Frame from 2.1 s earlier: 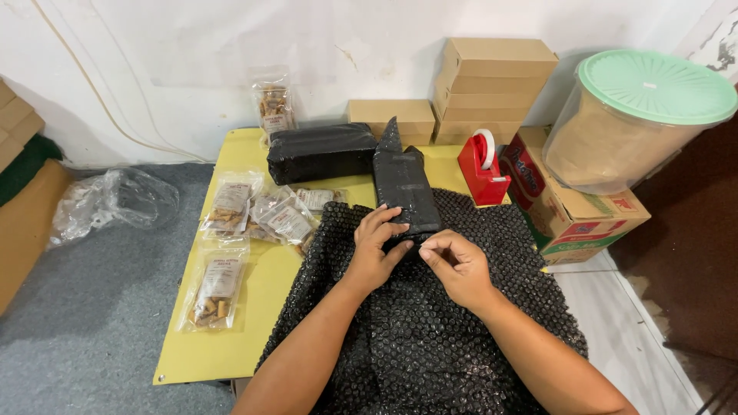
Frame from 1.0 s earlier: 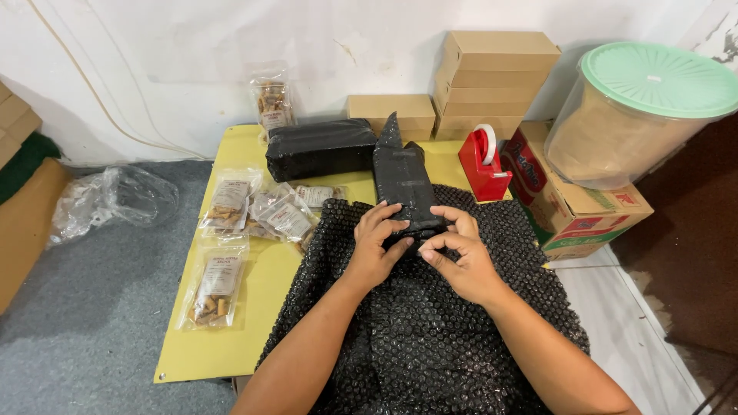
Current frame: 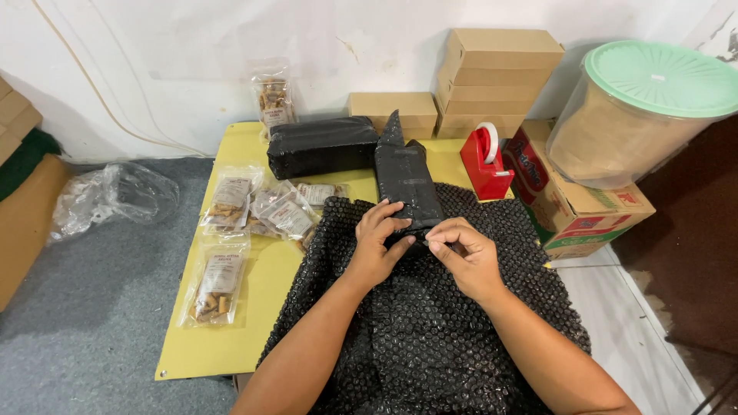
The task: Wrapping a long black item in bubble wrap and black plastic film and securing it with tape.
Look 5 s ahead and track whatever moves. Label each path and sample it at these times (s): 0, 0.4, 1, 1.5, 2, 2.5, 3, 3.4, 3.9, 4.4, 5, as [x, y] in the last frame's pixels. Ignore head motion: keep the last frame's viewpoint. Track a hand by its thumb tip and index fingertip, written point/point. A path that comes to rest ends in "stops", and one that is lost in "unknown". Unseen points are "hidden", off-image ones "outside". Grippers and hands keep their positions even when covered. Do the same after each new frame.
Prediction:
strip of clear tape: [423, 236] [422, 236] [424, 237] [423, 228] [427, 239] [428, 236] [426, 233] [435, 232] [459, 213] [414, 193] [401, 191]
right hand: [427, 245]/[428, 242] [431, 239]/[428, 232] [433, 238]/[433, 234] [432, 239]/[436, 212] [433, 258]/[428, 231] [435, 249]/[427, 221] [428, 246]/[428, 225] [443, 240]/[439, 221] [467, 211]/[460, 197] [447, 198]/[438, 168] [441, 189]/[423, 163]

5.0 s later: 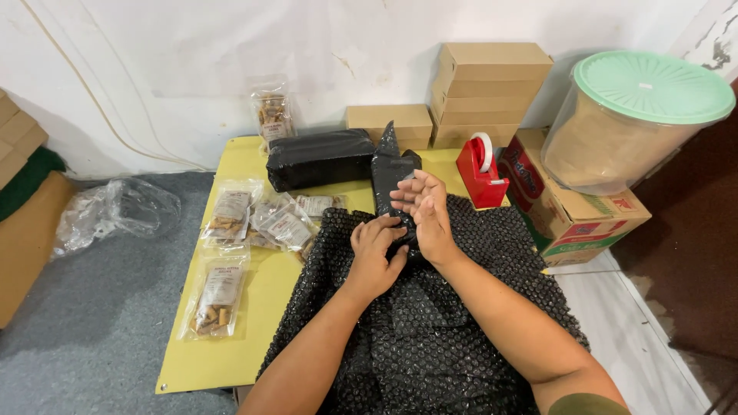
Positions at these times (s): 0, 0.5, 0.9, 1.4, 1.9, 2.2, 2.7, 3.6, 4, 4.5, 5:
strip of clear tape: [397, 201] [392, 203] [387, 212] [389, 226] [386, 226] [395, 209] [399, 198] [435, 237] stops
left hand: [406, 247]/[405, 235] [377, 215]/[384, 205] [382, 216]/[387, 210] [389, 226]/[388, 230] [392, 228]/[387, 232] [382, 230]/[365, 212] [415, 251]/[403, 247] [410, 248]/[403, 251] [406, 245]/[397, 251] [409, 246]/[397, 246] [406, 244]/[407, 249]
right hand: [436, 198]/[418, 174] [442, 205]/[415, 175] [426, 212]/[401, 183] [402, 206]/[400, 180] [386, 230]/[387, 224] [395, 213]/[397, 215] [407, 200]/[407, 193] [429, 252]/[449, 212] [425, 246]/[437, 232] [427, 245]/[438, 246] [426, 250]/[456, 212]

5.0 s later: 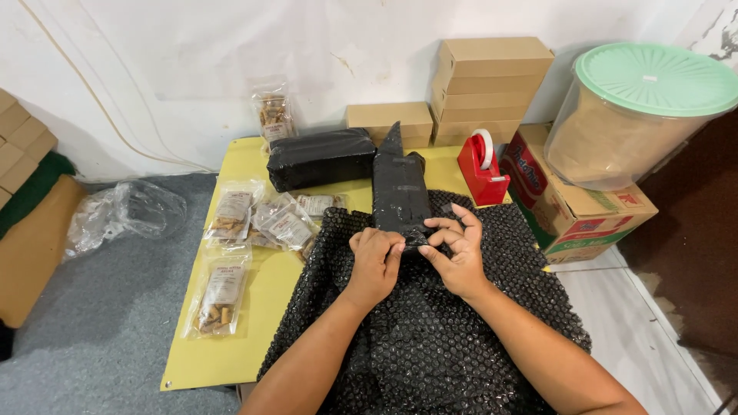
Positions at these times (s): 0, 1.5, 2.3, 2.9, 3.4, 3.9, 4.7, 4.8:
strip of clear tape: [429, 231] [423, 232] [418, 232] [421, 232] [427, 230] [422, 245] [400, 246] [401, 242]
left hand: [401, 243]/[403, 248] [409, 252]/[398, 247] [401, 242]/[392, 242] [399, 248]/[395, 237] stops
right hand: [422, 249]/[452, 210] [417, 249]/[430, 228] [414, 241]/[433, 224] [417, 238]/[442, 214] [430, 233]/[458, 196] [427, 257]/[425, 236] [407, 254]/[401, 242] [407, 248]/[401, 234]

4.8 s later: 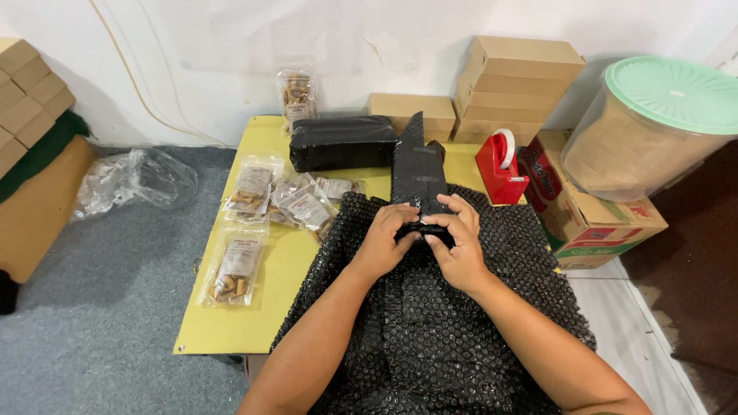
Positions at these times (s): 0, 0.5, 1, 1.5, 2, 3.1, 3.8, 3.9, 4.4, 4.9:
strip of clear tape: [423, 228] [424, 231] [419, 235] [416, 233] [417, 230] [417, 225] [416, 219] [417, 217] [417, 216] [424, 208]
left hand: [417, 233]/[418, 220] [416, 239]/[418, 221] [414, 240]/[418, 220] [415, 239]/[418, 219] [414, 240]/[418, 220] [417, 231]/[419, 220] [416, 231]/[408, 204] [416, 231]/[407, 202] [415, 230]/[415, 213] [420, 230]/[420, 216]
right hand: [428, 235]/[425, 221] [432, 227]/[448, 201] [426, 248]/[419, 239] [423, 240]/[416, 235] [422, 236]/[416, 228] [420, 234]/[420, 222] [424, 216]/[426, 215] [425, 214]/[426, 213] [419, 216]/[421, 211] [430, 194]/[440, 174]

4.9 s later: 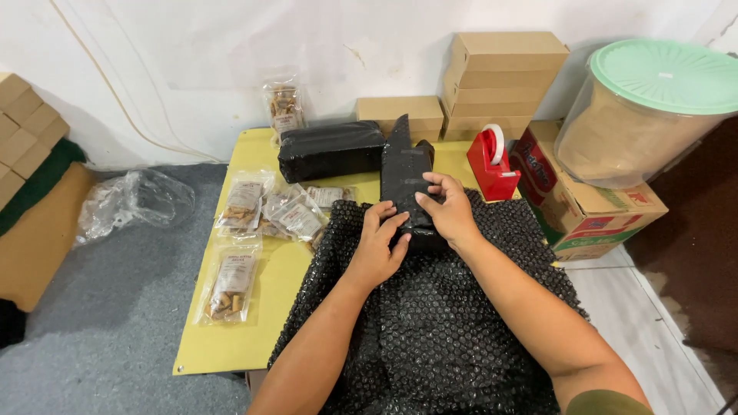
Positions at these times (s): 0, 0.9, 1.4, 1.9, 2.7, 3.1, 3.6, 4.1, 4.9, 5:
left hand: [407, 234]/[407, 219] [413, 235]/[408, 212] [397, 226]/[401, 211] [434, 233]/[431, 203] [422, 225]/[417, 200] [419, 228]/[422, 206] [413, 225]/[412, 225] stops
right hand: [417, 196]/[426, 175] [429, 227]/[433, 220] [431, 225]/[436, 216] [430, 241]/[434, 215] [428, 230]/[444, 219] [425, 236]/[431, 228] [432, 254]/[425, 234] [429, 253]/[422, 234] [422, 236]/[426, 227] [423, 228]/[428, 229]

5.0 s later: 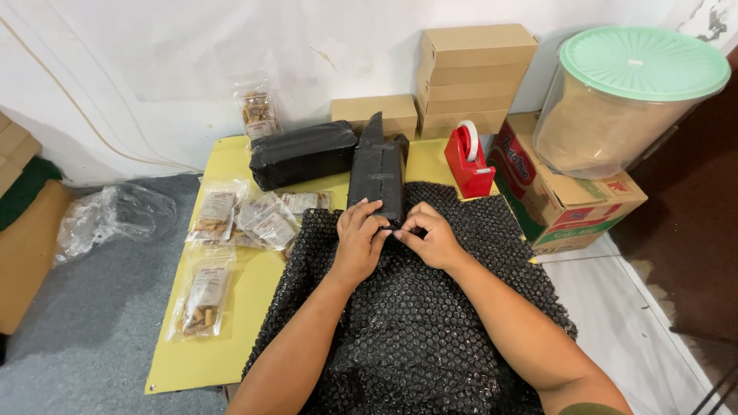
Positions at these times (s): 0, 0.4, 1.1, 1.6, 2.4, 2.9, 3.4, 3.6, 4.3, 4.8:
strip of clear tape: hidden hidden hidden hidden [479, 159] [484, 169] [488, 178] [487, 178] [475, 171] [453, 177]
left hand: [389, 228]/[386, 227] [383, 228]/[372, 207] [389, 233]/[375, 227] stops
right hand: [397, 234]/[402, 234] [400, 229]/[408, 228] [402, 221]/[409, 206] [459, 179]/[460, 176] [479, 162]/[487, 162] [492, 171]/[498, 174] [490, 181]/[493, 184] [489, 185]/[491, 186] [474, 169]/[477, 168] [451, 181]/[455, 171]

